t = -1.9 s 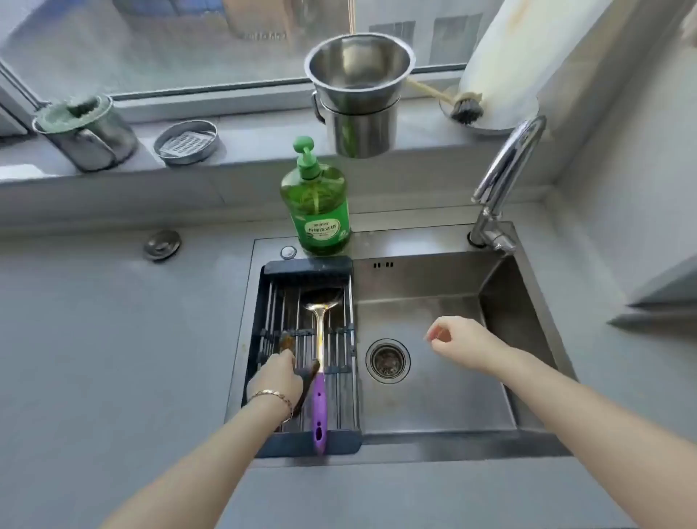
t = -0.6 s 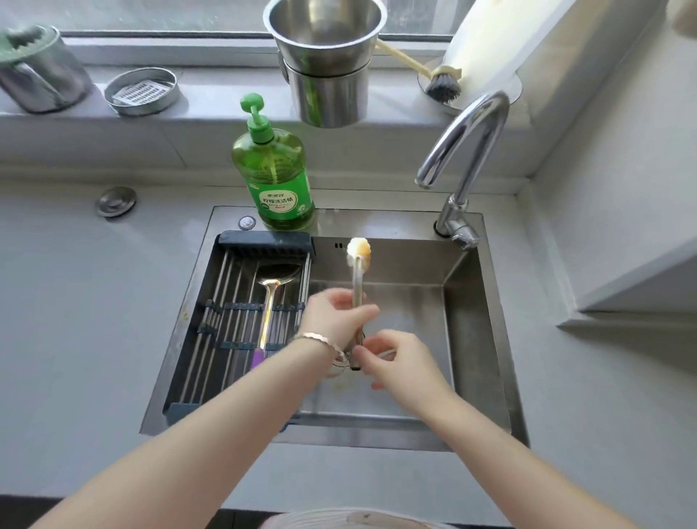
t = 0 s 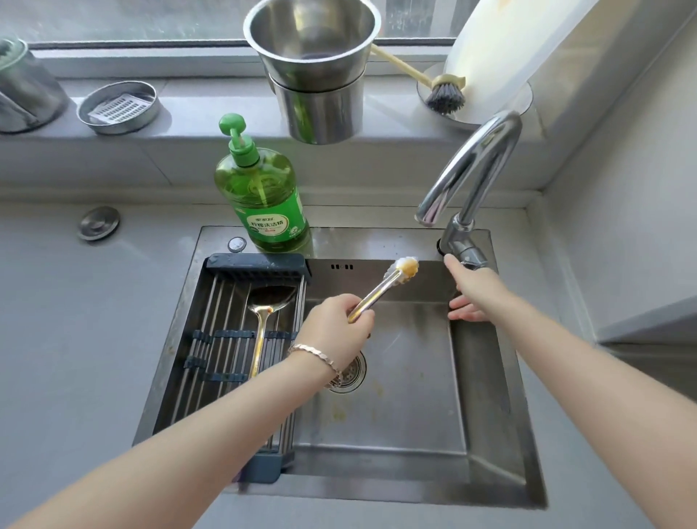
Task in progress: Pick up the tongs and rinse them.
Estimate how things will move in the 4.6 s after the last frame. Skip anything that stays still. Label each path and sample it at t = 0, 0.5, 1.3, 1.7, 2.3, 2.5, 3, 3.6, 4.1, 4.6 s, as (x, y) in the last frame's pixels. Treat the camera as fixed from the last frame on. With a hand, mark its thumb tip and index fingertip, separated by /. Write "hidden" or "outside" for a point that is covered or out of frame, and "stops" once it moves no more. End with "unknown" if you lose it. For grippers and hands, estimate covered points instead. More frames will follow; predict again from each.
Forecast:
metal tongs: (372, 299) (372, 293) (365, 297) (354, 313) (379, 297) (404, 285) (401, 287) (419, 271) (370, 293) (323, 323)
left hand: (366, 309)/(366, 323) (368, 298)/(361, 320) (360, 303)/(353, 329) (354, 320)/(338, 341) (394, 285)/(375, 322) (407, 280)/(420, 292) (403, 285)/(416, 297) (429, 246)/(411, 276) (364, 302)/(350, 308) (310, 301)/(313, 328)
right hand: (445, 255)/(451, 283) (463, 262)/(465, 268) (427, 254)/(408, 277) (386, 263)/(383, 281) (387, 276)/(391, 276) (429, 252)/(432, 256) (426, 258)/(429, 260) (459, 269)/(461, 274) (384, 262)/(388, 273) (443, 293)/(425, 304)

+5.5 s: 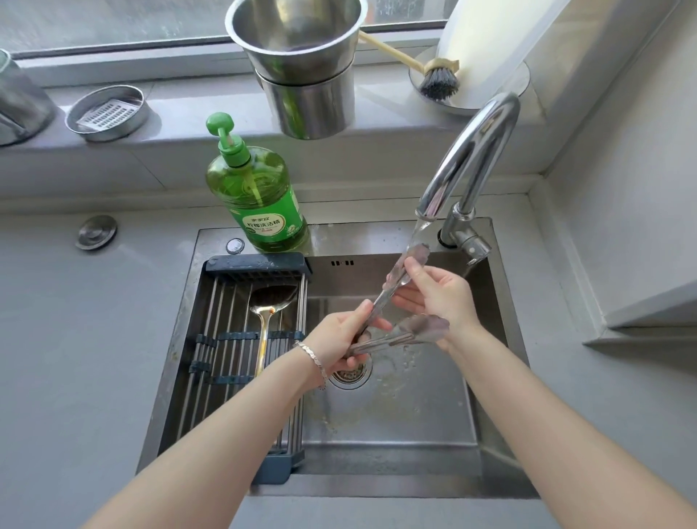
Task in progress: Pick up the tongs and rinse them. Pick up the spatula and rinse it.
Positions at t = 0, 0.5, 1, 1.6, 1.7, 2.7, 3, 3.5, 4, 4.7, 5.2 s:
metal tongs: (383, 313) (376, 312) (364, 295) (356, 309) (364, 309) (367, 322) (361, 335) (409, 357) (404, 356) (394, 366) (394, 366)
metal spatula with purple handle: (261, 360) (261, 360) (261, 360) (261, 360) (261, 360) (261, 360) (261, 360) (261, 360) (261, 360) (254, 361) (294, 380)
left hand: (371, 298)/(390, 334) (371, 304)/(380, 326) (362, 322)/(342, 321) (343, 329)/(343, 327) (351, 325)/(349, 333) (356, 324)/(366, 362) (342, 344)/(352, 349) (362, 364)/(364, 367) (309, 359)/(314, 351) (255, 372)/(241, 406) (300, 386)/(271, 397)
right hand: (403, 262)/(393, 272) (395, 263)/(386, 268) (423, 283)/(402, 287) (376, 295)/(373, 290) (379, 298)/(380, 288) (381, 265)/(367, 305) (388, 301)/(374, 319) (398, 374)/(410, 375) (408, 385)/(424, 385) (403, 363)/(397, 354) (363, 331)/(381, 290)

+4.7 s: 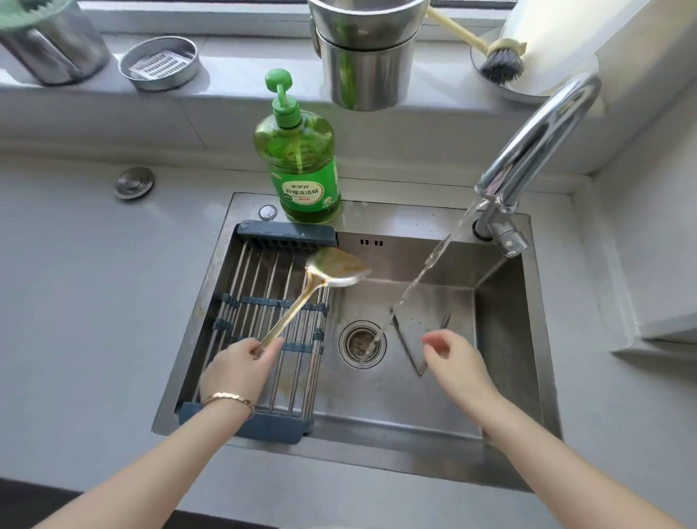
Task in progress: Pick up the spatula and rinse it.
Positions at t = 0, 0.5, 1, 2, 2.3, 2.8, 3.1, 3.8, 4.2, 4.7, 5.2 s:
metal spatula with purple handle: (281, 324) (320, 346) (326, 343) (389, 309) (399, 304) (448, 279) (447, 280) (404, 296) (353, 301) (332, 309) (315, 319)
left hand: (281, 335)/(264, 365) (327, 352)/(296, 359) (332, 360)/(300, 365) (385, 316)/(355, 326) (404, 312)/(368, 322) (453, 274)/(426, 306) (409, 291)/(428, 297) (390, 314)/(381, 336) (340, 303)/(319, 303) (307, 317)/(287, 314) (296, 321)/(276, 317)
right hand: (427, 346)/(421, 336) (395, 307)/(415, 271) (413, 287)/(424, 259) (437, 276)/(425, 273) (434, 280)/(431, 272) (453, 271)/(452, 262) (465, 268)/(468, 258) (432, 271)/(437, 258) (414, 328)/(400, 316) (404, 326)/(423, 274) (382, 345)/(397, 284)

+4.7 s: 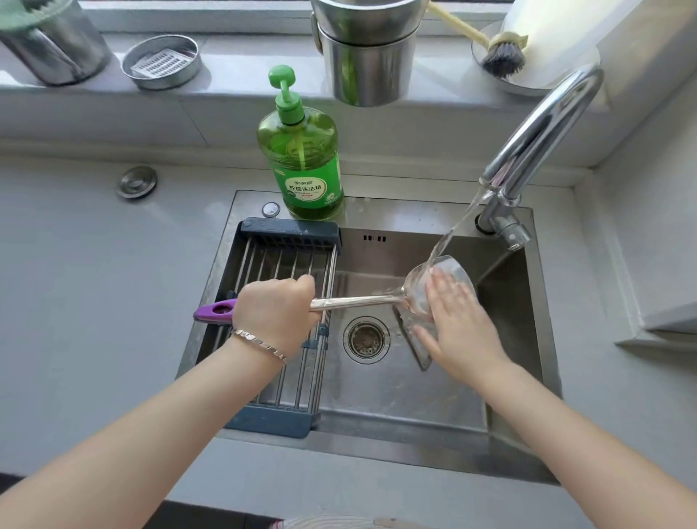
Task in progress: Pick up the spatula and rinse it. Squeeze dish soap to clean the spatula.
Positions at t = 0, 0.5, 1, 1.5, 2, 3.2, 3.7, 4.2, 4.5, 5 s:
metal spatula with purple handle: (338, 303) (320, 313) (339, 312) (468, 278) (404, 302) (344, 274) (221, 287) (238, 273) stops
left hand: (313, 311)/(294, 309) (302, 315)/(283, 311) (314, 315)/(297, 313) (440, 288)/(422, 300) (388, 325)/(382, 337) (350, 267)/(359, 256) (279, 269)/(258, 280) (288, 255)/(268, 269) (290, 252)/(271, 263) (292, 251)/(275, 265)
right hand: (409, 320)/(427, 268) (388, 339)/(402, 278) (433, 316)/(466, 273) (515, 266)/(516, 251) (426, 288)/(410, 285) (471, 269)/(483, 251) (339, 180)/(332, 193) (275, 71)/(269, 97) (268, 72)/(270, 88) (267, 69)/(267, 91)

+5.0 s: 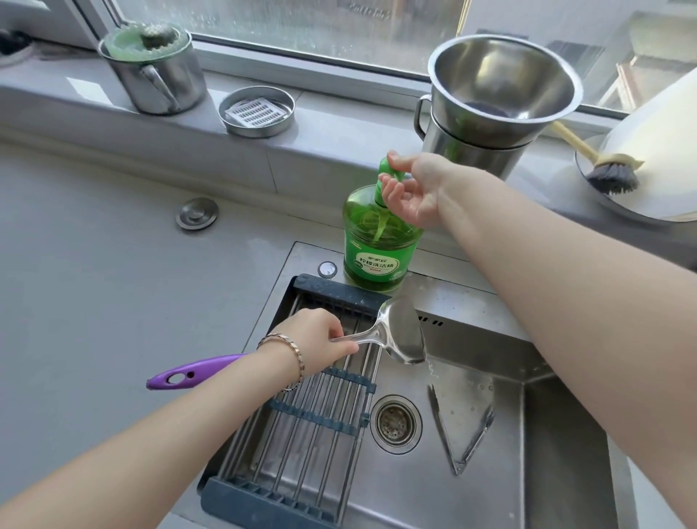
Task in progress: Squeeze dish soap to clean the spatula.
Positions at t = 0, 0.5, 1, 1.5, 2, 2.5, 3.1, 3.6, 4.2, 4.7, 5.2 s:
metal spatula with purple handle: (303, 351) (328, 384) (391, 455) (395, 480) (407, 476) (426, 477) (417, 492) (441, 472) (472, 468) (481, 481) (481, 482)
left hand: (360, 339)/(339, 350) (392, 367)/(369, 386) (465, 448)/(419, 457) (475, 486)/(427, 486) (478, 471)/(428, 480) (487, 468)/(437, 475) (492, 488)/(439, 502) (425, 500)/(408, 494) (432, 470)/(420, 497) (435, 499)/(435, 519) (440, 495)/(439, 522)
right hand: (381, 154)/(379, 179) (474, 308)/(444, 313) outside/(490, 415) outside/(545, 400) outside/(505, 450) outside/(508, 447) outside/(522, 421) (586, 456)/(581, 449) outside/(449, 489) outside/(490, 451) (510, 518)/(505, 446)

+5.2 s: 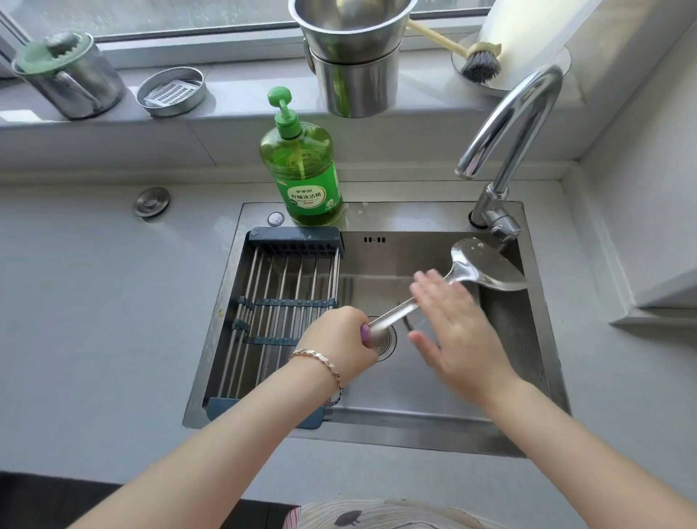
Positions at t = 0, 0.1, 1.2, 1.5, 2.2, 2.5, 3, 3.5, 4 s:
metal spatula with purple handle: (392, 316) (392, 319) (407, 326) (408, 328) (415, 323) (423, 323) (425, 314) (360, 304) (300, 270)
left hand: (366, 336)/(362, 349) (364, 339)/(362, 350) (379, 342)/(378, 350) (378, 342)/(374, 353) (388, 342)/(378, 351) (392, 345)/(369, 348) (387, 346)/(365, 352) (336, 255)/(361, 263) (269, 233)/(276, 227)
right hand: (401, 322)/(411, 291) (399, 342)/(406, 304) (423, 309)/(421, 304) (433, 301)/(428, 302) (396, 330)/(406, 310) (398, 328)/(408, 314) (416, 311)/(421, 301) (353, 299)/(348, 314) (292, 115)/(300, 152)

